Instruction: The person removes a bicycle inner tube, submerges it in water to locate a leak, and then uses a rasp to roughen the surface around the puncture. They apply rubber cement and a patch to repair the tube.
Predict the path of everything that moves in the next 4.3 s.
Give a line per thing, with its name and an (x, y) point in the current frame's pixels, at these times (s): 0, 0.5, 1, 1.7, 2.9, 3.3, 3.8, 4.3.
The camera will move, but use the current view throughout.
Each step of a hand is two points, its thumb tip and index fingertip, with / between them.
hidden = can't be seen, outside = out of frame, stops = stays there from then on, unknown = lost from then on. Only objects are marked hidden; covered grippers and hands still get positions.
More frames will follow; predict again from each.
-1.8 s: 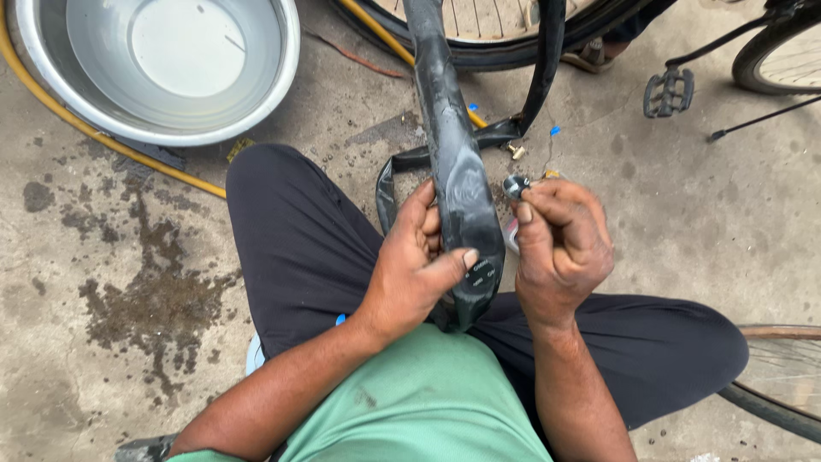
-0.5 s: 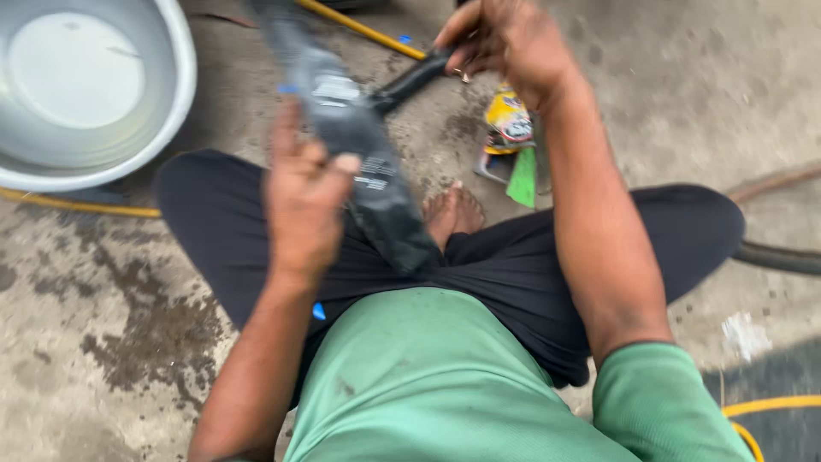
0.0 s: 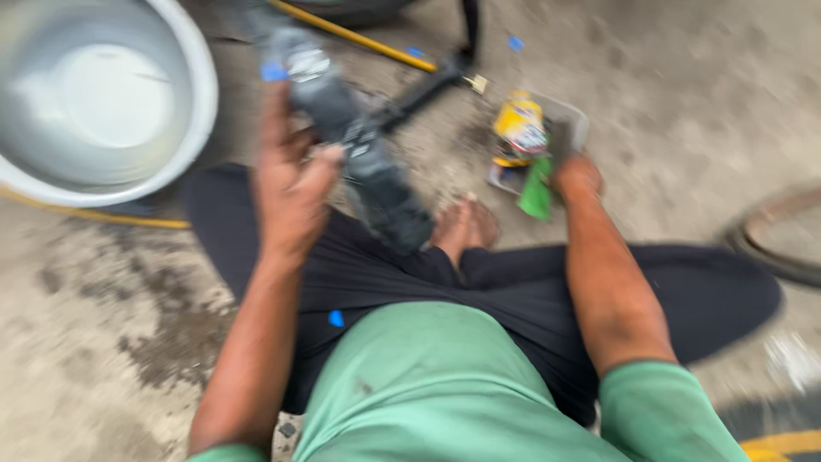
black rubber inner tube: (344, 128) outside outside outside outside outside outside outside
small round tube patch: (309, 64) outside hidden hidden hidden hidden hidden hidden
flat metal rasp: (562, 148) (576, 152) (561, 125) outside (364, 69) (425, 20) outside outside
left hand: (331, 159)/(275, 81) outside outside outside outside outside outside outside
right hand: (540, 180)/(566, 164) (586, 154)/(594, 147) (535, 133)/(513, 101) outside (386, 100)/(321, 61) (438, 72)/outside outside outside

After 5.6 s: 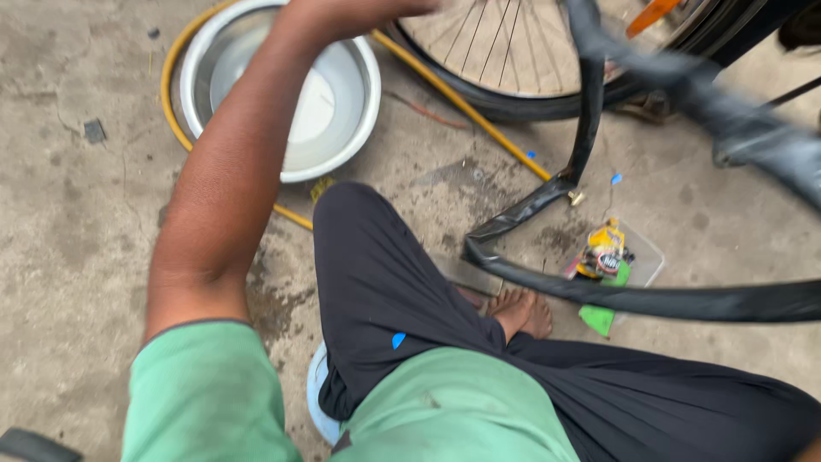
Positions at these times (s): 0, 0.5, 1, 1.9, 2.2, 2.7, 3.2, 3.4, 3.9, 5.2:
black rubber inner tube: (731, 122) (650, 90) (650, 90) (650, 90) (570, 93) (541, 99) (542, 97) (544, 99) (555, 108) (533, 132)
yellow air hose: (168, 83) (203, 61) (153, 179) outside (94, 15) outside outside outside (10, 106) (145, 33)
bicycle front wheel with orange reflectors: (526, 45) (526, 45) (526, 45) (526, 45) (526, 45) (526, 45) (526, 45) (526, 45) (526, 45) outside
right hand: (671, 251)/(648, 223) (603, 233)/(606, 204) (487, 180)/(494, 155) (418, 139)/(424, 139) (427, 193)/(437, 170) (450, 196)/(454, 183) (455, 193)/(457, 184) (457, 194)/(459, 185) (457, 192)/(457, 184) (618, 208)/(615, 174)

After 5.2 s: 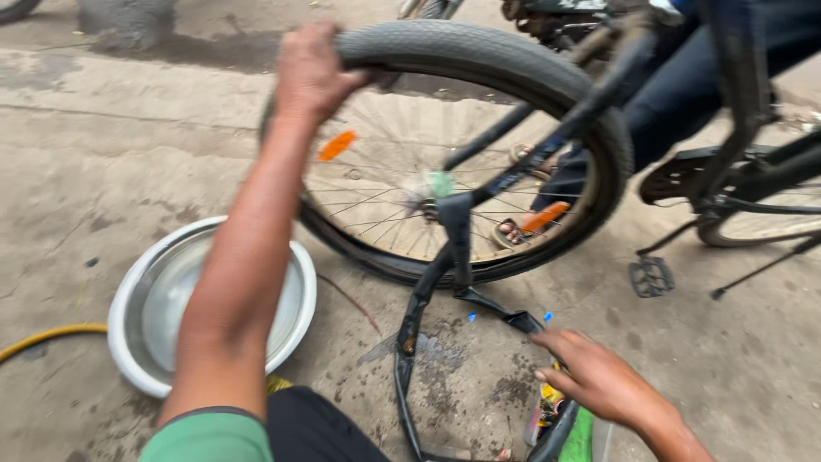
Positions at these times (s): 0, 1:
bicycle front wheel with orange reflectors: (443, 160) (518, 186)
left hand: (380, 76)/(338, 31) (447, 196)/(448, 195)
right hand: (544, 378)/(534, 339) (564, 220)/(525, 197)

